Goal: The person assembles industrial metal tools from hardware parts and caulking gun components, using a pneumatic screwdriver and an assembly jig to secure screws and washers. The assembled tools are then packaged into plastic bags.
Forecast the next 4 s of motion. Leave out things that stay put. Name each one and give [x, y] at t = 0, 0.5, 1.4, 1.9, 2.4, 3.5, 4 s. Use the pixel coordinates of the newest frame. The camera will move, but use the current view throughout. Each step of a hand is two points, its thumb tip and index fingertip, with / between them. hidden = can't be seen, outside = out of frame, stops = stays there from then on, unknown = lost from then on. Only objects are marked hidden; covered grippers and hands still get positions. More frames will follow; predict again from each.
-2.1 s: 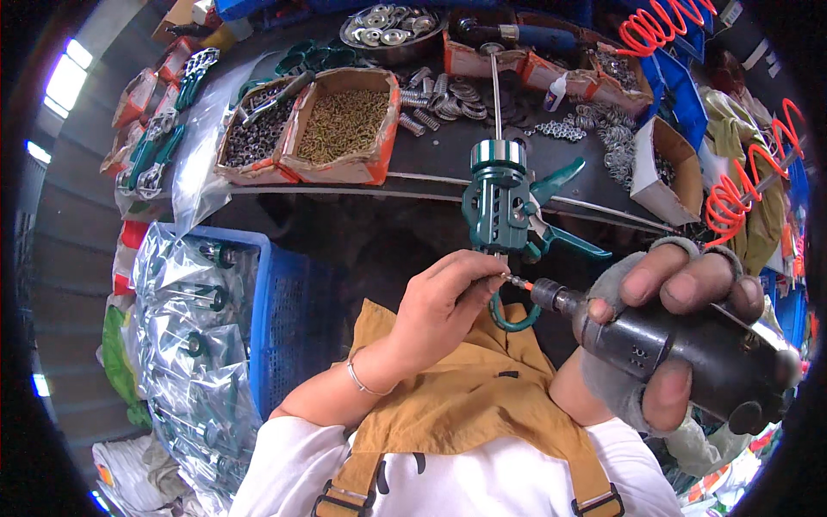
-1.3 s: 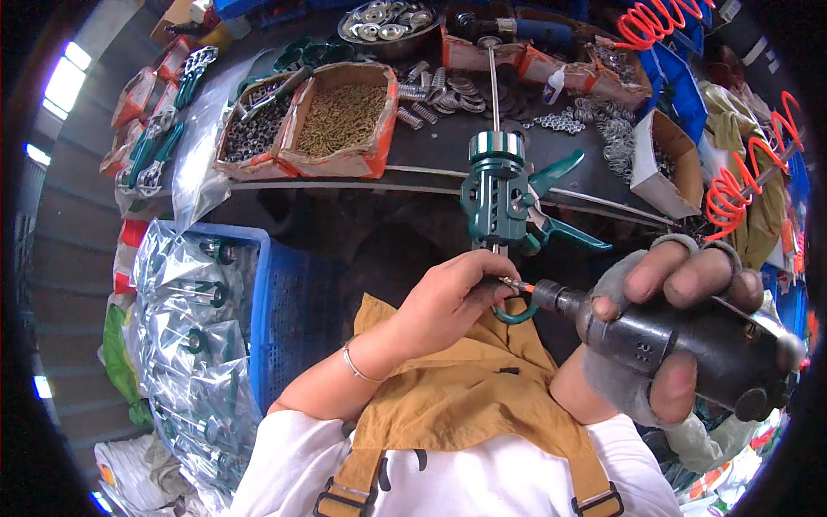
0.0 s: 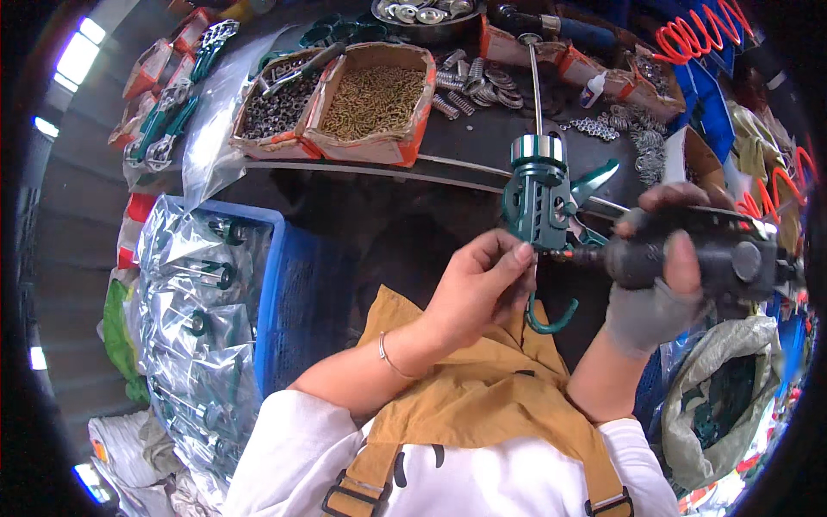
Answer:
green caulking gun body with plunger rod: [540, 204] [540, 204] [542, 202] [517, 201] [597, 242] [603, 408] [603, 398]
black pneumatic screwdriver: [691, 256] [704, 366] [660, 248] [699, 300] hidden [713, 318] [713, 318]
green caulking gun barrel: hidden hidden hidden hidden hidden outside [633, 494]
left hand: [519, 241]/[522, 254] [528, 269]/[540, 291] [534, 189]/[513, 222] [523, 189]/[488, 132] [577, 242]/[599, 231] [576, 395]/[630, 409] [573, 386]/[629, 399]
right hand: [688, 250]/[718, 190] [680, 430]/[757, 299] [610, 244]/[654, 174] [716, 278]/[716, 282] [690, 367]/[693, 353] outside outside/[646, 512]

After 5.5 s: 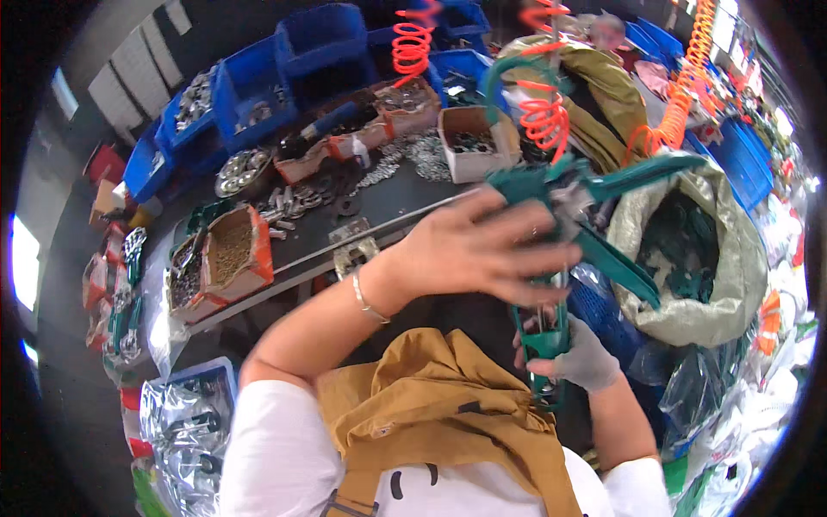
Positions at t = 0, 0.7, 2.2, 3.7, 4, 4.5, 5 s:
green caulking gun body with plunger rod: [549, 200] [418, 183] [226, 302] [204, 447] [204, 447] [204, 447] [369, 391]
green caulking gun barrel: [543, 333] [478, 319] [321, 395] hidden hidden hidden [463, 348]
clear plastic bag: [160, 310] [160, 310] [160, 310] [155, 345] [183, 347] [215, 346] [100, 399]
left hand: [521, 263]/[560, 270] [434, 212]/[441, 202] [305, 309]/[283, 272] [185, 340]/[184, 323] [221, 352]/[206, 312] [279, 380]/[258, 345] [98, 436]/[92, 429]
right hand: [531, 372]/[525, 330] [462, 341]/[459, 289] [365, 320]/[357, 245] [205, 322]/[199, 312] [230, 358]/[221, 356] [238, 382]/[217, 373] [518, 356]/[484, 316]

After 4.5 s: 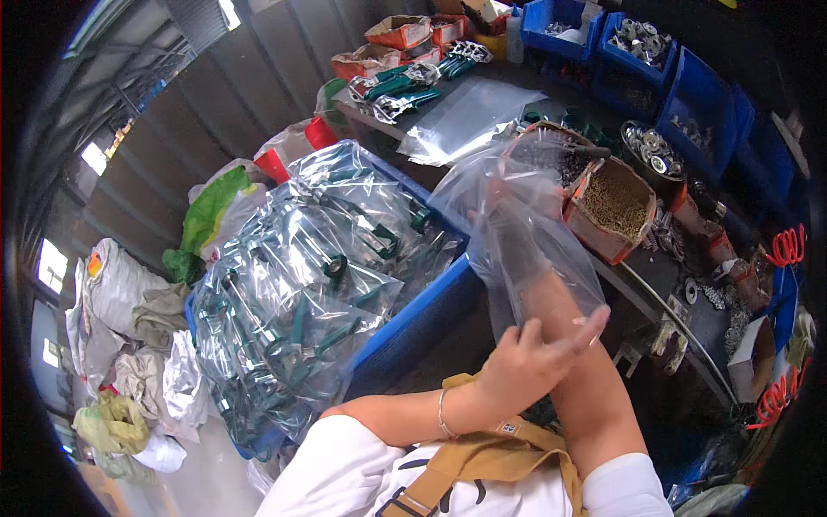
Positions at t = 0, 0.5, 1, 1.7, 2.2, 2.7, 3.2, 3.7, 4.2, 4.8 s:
green caulking gun body with plunger rod: [540, 414] [543, 400] [597, 375] [683, 308] [626, 279] [621, 266] [608, 295] [592, 262] [633, 298] [600, 304]
green caulking gun barrel: hidden [591, 440] [608, 432] [603, 338] [602, 359] [616, 359] [608, 371] [570, 385] [575, 387] [584, 401]
clear plastic bag: [523, 239] [316, 107] [413, 129] [524, 166] [560, 173] [562, 194] [557, 213] [520, 196] [519, 199] [539, 205]
left hand: [552, 343]/[589, 312] [270, 129]/[268, 116] [388, 148]/[417, 104] [617, 203]/[620, 168] [573, 249]/[558, 211] [507, 289]/[497, 274] [500, 300]/[485, 285] [585, 311]/[605, 240] [542, 302]/[542, 295] [454, 130]/[443, 121]
right hand: [479, 270]/[471, 240] [598, 485]/[626, 443] [596, 482]/[609, 439] [593, 404]/[579, 369] [594, 416]/[573, 352] [623, 411]/[583, 351] [611, 421]/[570, 358] [561, 438]/[548, 393] [573, 444]/[541, 384] [571, 463]/[558, 397]

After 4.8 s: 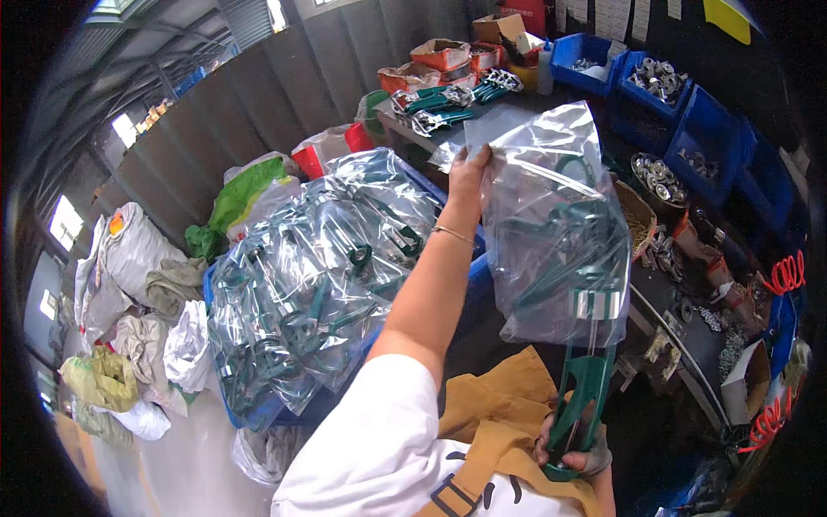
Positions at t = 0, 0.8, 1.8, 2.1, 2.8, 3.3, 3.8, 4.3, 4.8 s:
green caulking gun body with plunger rod: [594, 258] [614, 259] [642, 237] [646, 227] [628, 224] [628, 230] [617, 227] [599, 222] [631, 227]
green caulking gun barrel: [581, 398] [586, 396] [623, 374] [623, 364] [612, 362] [607, 371] [597, 374] [582, 370] [602, 371]
clear plastic bag: [556, 226] [582, 233] [602, 221] [605, 215] [587, 231] [593, 231] [588, 232] [569, 240] [598, 245]
left hand: [487, 147]/[478, 139] [512, 210]/[521, 215] [540, 224]/[562, 225] [558, 294]/[544, 270] [528, 307]/[515, 289] [562, 309]/[549, 281] [528, 265]/[528, 234] [515, 305]/[526, 262] [547, 321]/[541, 281]
right hand: [565, 457]/[557, 395] [559, 449]/[556, 383] [614, 433]/[591, 367] [619, 424]/[593, 356] [620, 416]/[585, 353] [607, 422]/[578, 359] [594, 430]/[567, 362] [589, 422]/[559, 356] [604, 428]/[578, 361]

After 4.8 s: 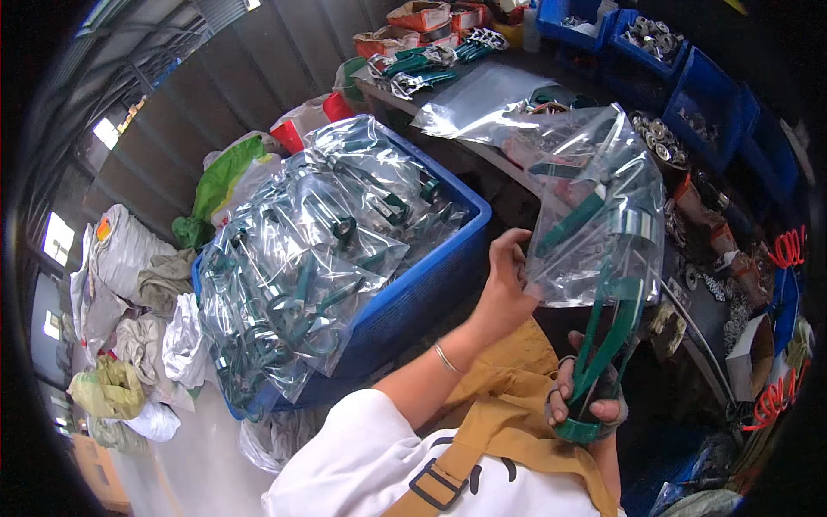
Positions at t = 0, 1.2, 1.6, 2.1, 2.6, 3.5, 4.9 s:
green caulking gun body with plunger rod: [631, 187] [678, 192] [678, 167] [419, 204] [446, 322] hidden hidden
green caulking gun barrel: [603, 346] [642, 354] [652, 329] [504, 299] [306, 246] hidden hidden
clear plastic bag: [594, 207] [628, 213] [634, 247] [459, 235] [353, 257] hidden hidden
left hand: [542, 289]/[534, 247] [569, 307]/[573, 319] [566, 401]/[563, 413] [466, 299]/[450, 264] [393, 287]/[413, 291] [422, 81]/[407, 73] [452, 83]/[441, 53]
right hand: [607, 408]/[577, 334] [630, 416]/[608, 336] [642, 407]/[620, 327] [525, 355]/[506, 304] [525, 342]/[481, 273] [645, 330]/[651, 308] [637, 343]/[639, 329]

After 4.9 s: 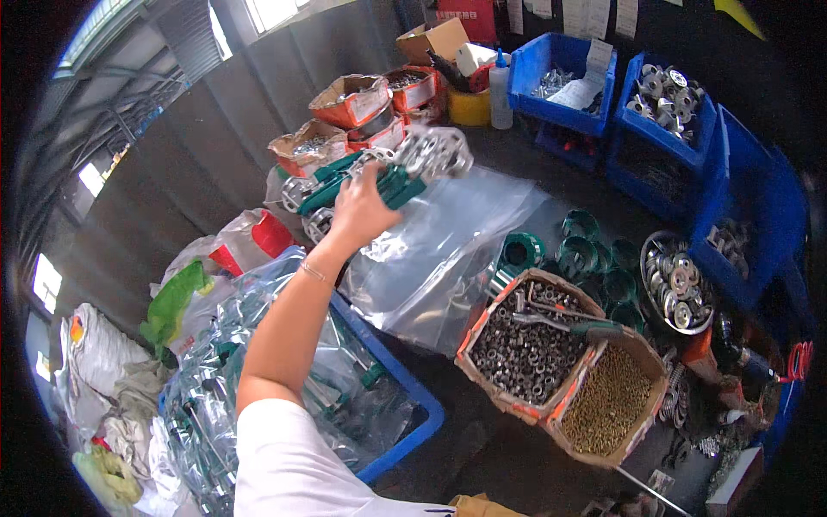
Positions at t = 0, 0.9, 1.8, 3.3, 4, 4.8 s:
silver gun frame with green handle: [403, 171] [312, 166] outside outside outside [649, 512]
left hand: [396, 212]/[378, 165] [345, 208]/[334, 181] outside/[633, 491] [658, 507]/[664, 489] outside/[669, 499] [660, 500]/[662, 494]
right hand: outside/[611, 510] [741, 423]/[739, 420] [736, 379]/[737, 370] [737, 432]/[746, 422] outside [768, 402]/[768, 394]

